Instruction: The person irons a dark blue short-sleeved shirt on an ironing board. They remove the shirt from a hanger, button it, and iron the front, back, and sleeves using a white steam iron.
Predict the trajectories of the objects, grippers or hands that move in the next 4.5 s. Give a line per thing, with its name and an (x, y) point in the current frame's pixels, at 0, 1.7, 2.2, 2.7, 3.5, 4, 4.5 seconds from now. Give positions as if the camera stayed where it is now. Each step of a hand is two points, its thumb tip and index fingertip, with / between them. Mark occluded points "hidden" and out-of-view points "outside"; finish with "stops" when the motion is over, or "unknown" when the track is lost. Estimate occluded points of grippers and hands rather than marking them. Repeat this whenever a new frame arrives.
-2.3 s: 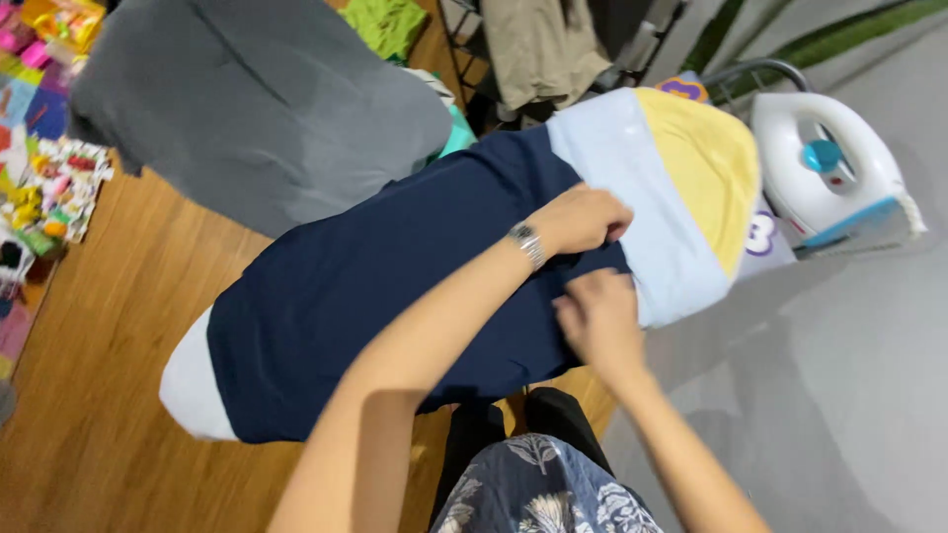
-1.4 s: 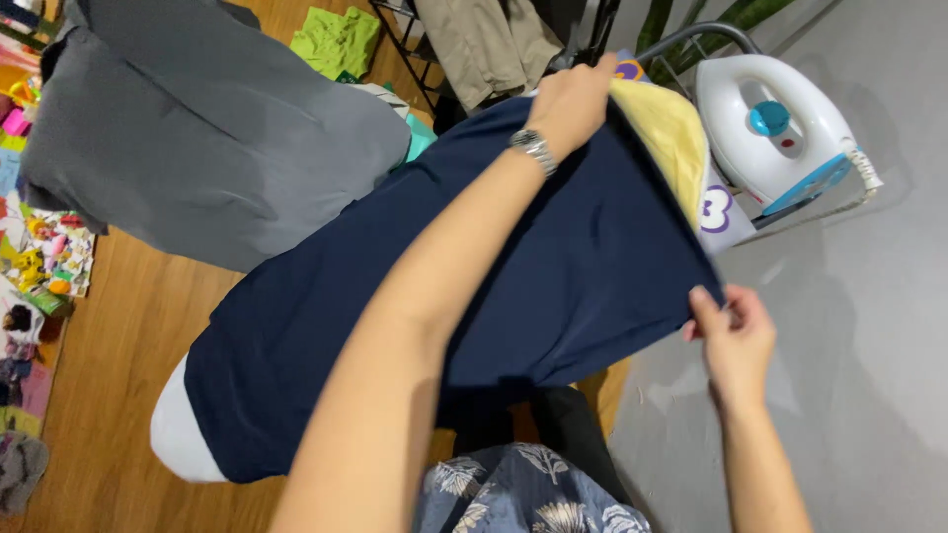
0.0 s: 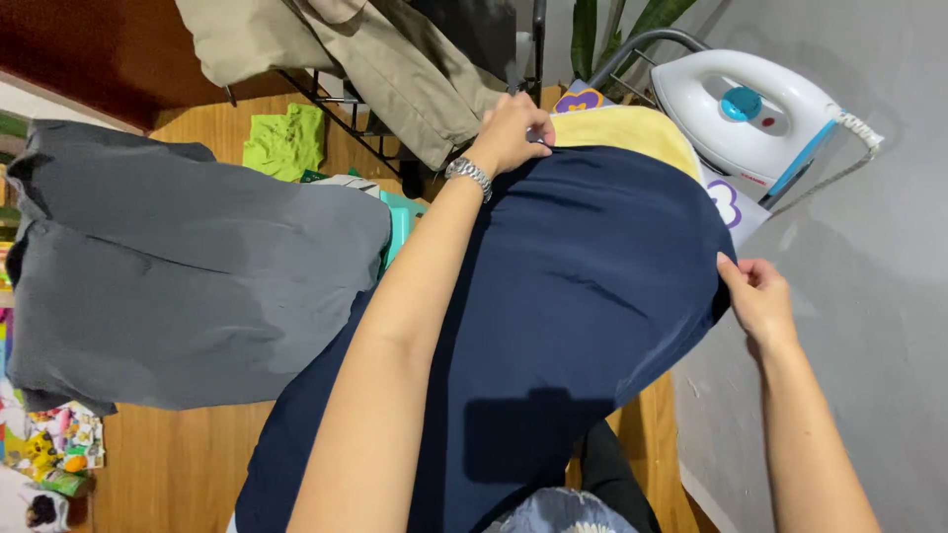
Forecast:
dark blue shirt: (504, 326) (463, 315) (463, 315) (449, 352) outside stops
white steam iron: (744, 116) (718, 120) (620, 225) (515, 339) outside (543, 362) (312, 456)
left hand: (547, 154)/(546, 138) (588, 265)/(542, 229) outside outside outside outside (306, 494)/(266, 496)
right hand: (721, 262)/(731, 270) (759, 111)/(783, 83) unknown

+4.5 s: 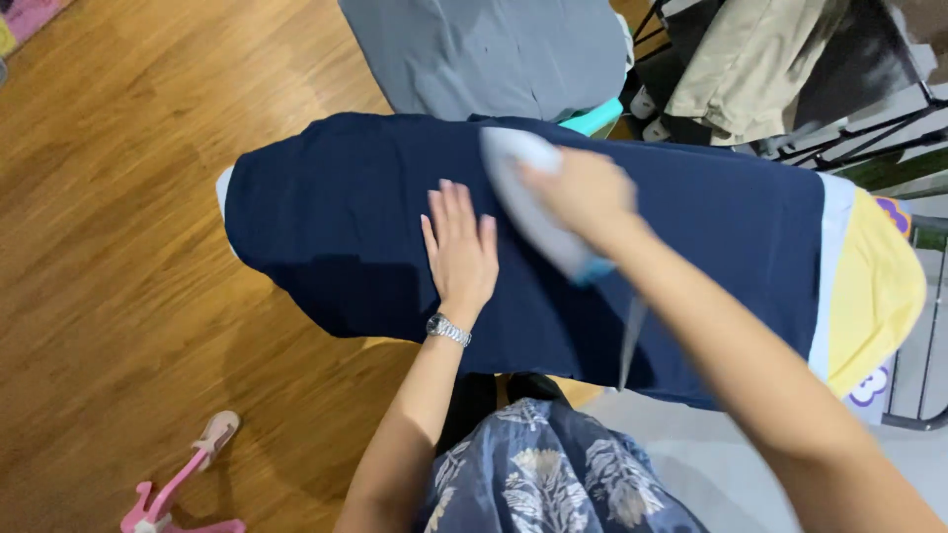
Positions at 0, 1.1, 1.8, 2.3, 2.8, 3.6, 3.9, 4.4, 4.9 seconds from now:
dark blue shirt: (526, 259) (526, 259) (545, 233) (524, 232) stops
white steam iron: (545, 200) (834, 312) (616, 322) (551, 314) (751, 310) (711, 247) (698, 243) (742, 227) (691, 275)
left hand: (477, 218)/(447, 185) (450, 229)/(423, 193) (314, 243)/(299, 249) (331, 225)/(306, 217) (510, 240)/(480, 193) (483, 225)/(441, 187) (482, 210)/(444, 185) (538, 248)/(510, 203) (421, 233)/(400, 204)
right hand: (528, 174)/(562, 177) (839, 288)/(850, 302) (611, 324)/(631, 299) (543, 320)/(567, 296) (739, 298)/(754, 289) (697, 224)/(721, 245) (710, 240)/(709, 242) (748, 191)/(745, 202) (687, 276)/(716, 270)

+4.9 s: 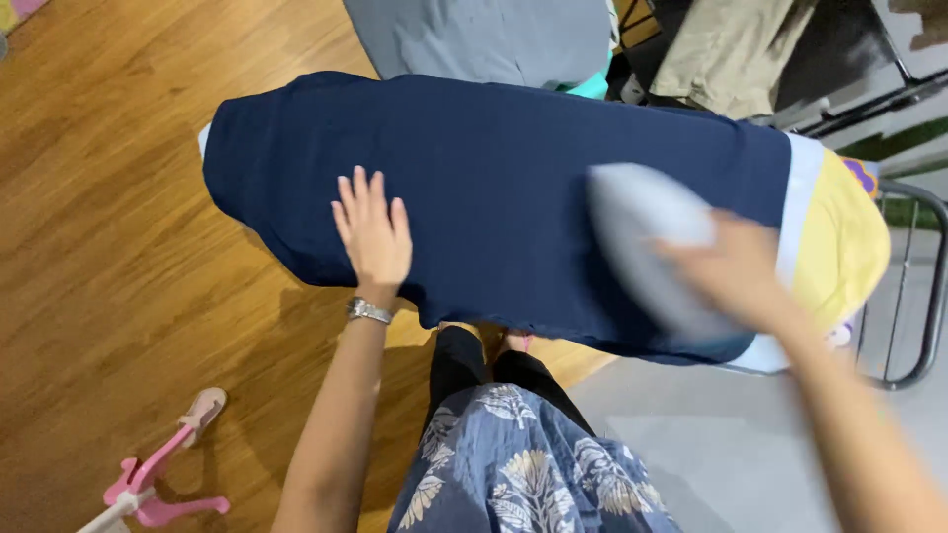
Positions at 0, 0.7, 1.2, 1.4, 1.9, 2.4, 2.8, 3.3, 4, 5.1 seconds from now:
white steam iron: (662, 249) (825, 344) (499, 215) (653, 179) (734, 309) (680, 188) (691, 269) (839, 284) (589, 290) (743, 317)
left hand: (398, 203)/(378, 174) (401, 200)/(374, 169) (444, 198)/(419, 163) (446, 202)/(419, 166) (613, 210)/(612, 166) (594, 189)/(586, 146) (600, 189)/(582, 141) (539, 180)/(523, 132) (259, 187)/(217, 188) (376, 190)/(356, 157)
right hand: (657, 248)/(687, 245) (823, 315)/(836, 337) (492, 184)/(519, 186) (648, 140)/(664, 166) (746, 294)/(753, 305) (688, 158)/(693, 188) (700, 242)/(703, 273) (843, 255)/(846, 286) (587, 297)/(596, 275) (743, 316)/(742, 312)

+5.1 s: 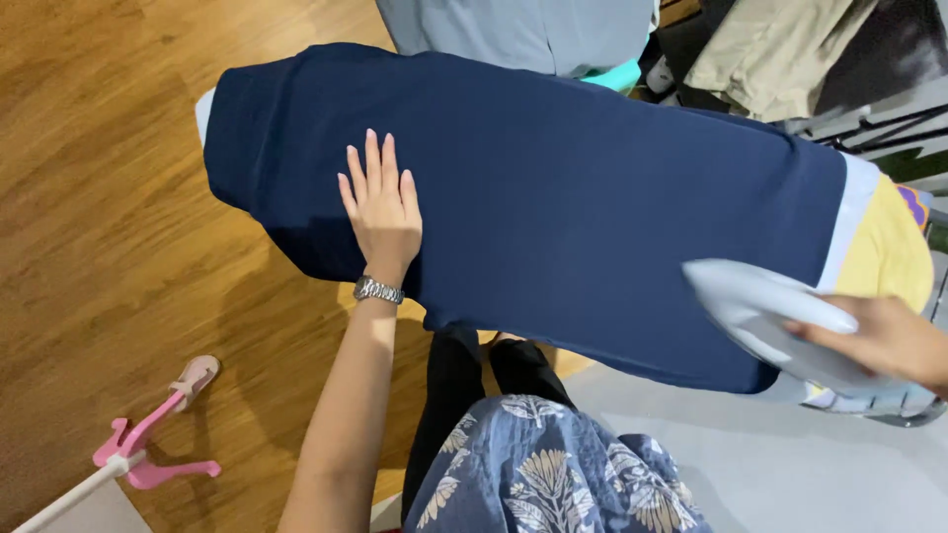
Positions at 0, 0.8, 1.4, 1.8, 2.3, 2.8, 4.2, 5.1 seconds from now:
dark blue shirt: (518, 207) (518, 207) (518, 207) (518, 207) (518, 207) (518, 207) (531, 208) (551, 199)
white steam iron: (785, 326) (789, 269) (671, 166) (928, 293) (793, 336) (909, 298) (899, 269) (899, 269)
left hand: (407, 174)/(385, 136) (410, 172)/(381, 137) (410, 172)/(383, 135) (476, 180)/(449, 135) (687, 251)/(698, 203) (687, 272)/(700, 230) (311, 204)/(252, 206) (449, 100)/(440, 71)
right hand: (788, 325)/(783, 318) (785, 263)/(783, 257) (654, 123)/(680, 148) (944, 253)/(946, 302) (819, 326)/(810, 329) (932, 262)/(929, 289) (763, 324)/(783, 338) (783, 162)/(814, 158)

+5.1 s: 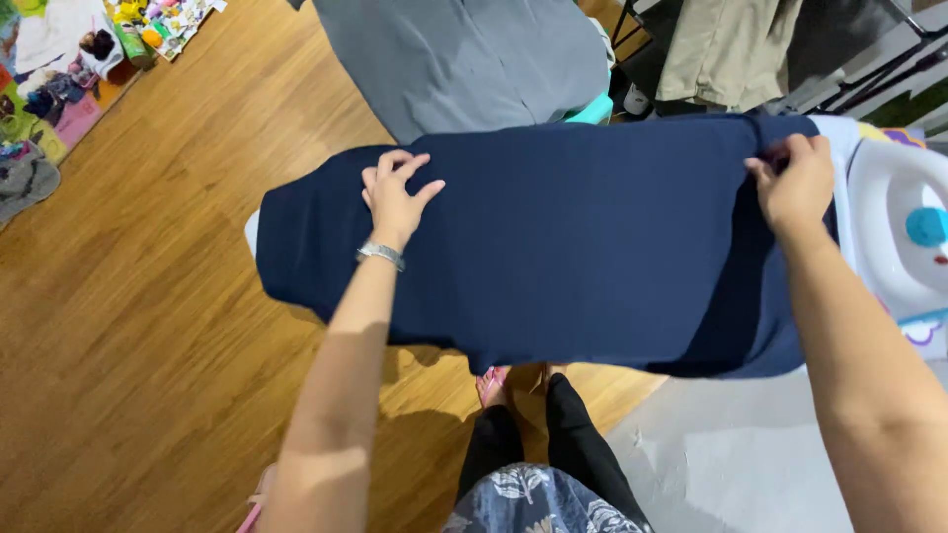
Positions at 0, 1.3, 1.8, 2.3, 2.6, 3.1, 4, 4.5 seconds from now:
dark blue shirt: (548, 244) (531, 258) (552, 256) (544, 254) (536, 247) (526, 227) (534, 228) (534, 228)
white steam iron: (907, 230) (907, 230) (907, 230) (907, 230) (907, 230) (907, 230) (907, 230) (945, 208)
left hand: (436, 184)/(423, 163) (271, 230)/(248, 239) (283, 230)/(266, 237) (278, 305)/(284, 318) (345, 342)/(343, 369) (532, 215)/(547, 210) (806, 182)/(828, 160) (477, 236)/(472, 220)
right hand: (752, 162)/(779, 152) (783, 264)/(792, 281) (818, 282)/(815, 299) (803, 298)/(824, 297) (794, 296)/(814, 291) (752, 318)/(777, 312) outside (942, 216)/(942, 213)

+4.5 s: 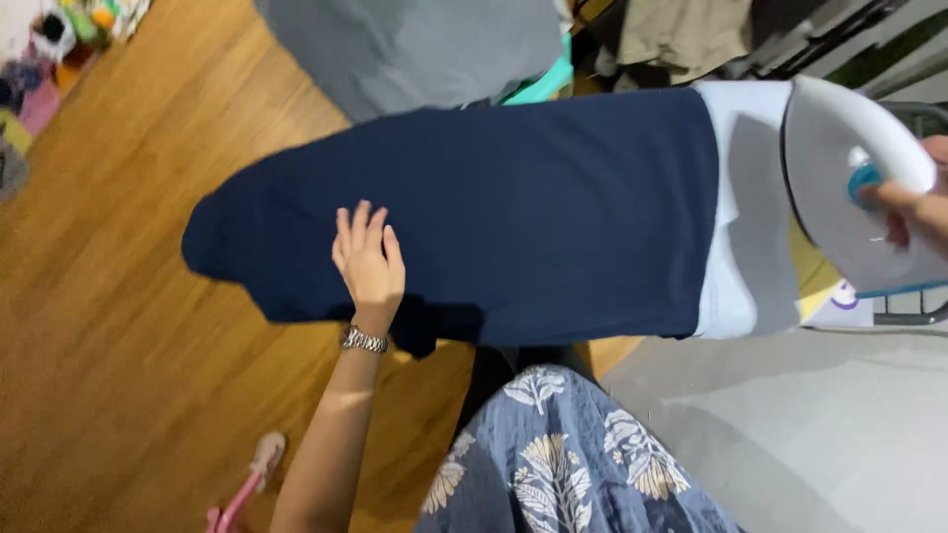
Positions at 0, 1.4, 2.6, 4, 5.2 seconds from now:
dark blue shirt: (459, 225) (423, 246) (415, 249) (451, 241) (427, 253)
white steam iron: (862, 185) (477, 334) (461, 345) (445, 324) (380, 270)
left hand: (390, 227)/(387, 210) (203, 299)/(200, 306) (203, 283)/(212, 291) (217, 250)/(199, 259) (288, 259)/(268, 241)
right hand: (855, 193)/(860, 190) (463, 346)/(476, 310) (439, 351)/(480, 321) (419, 329)/(455, 302) (337, 251)/(395, 249)

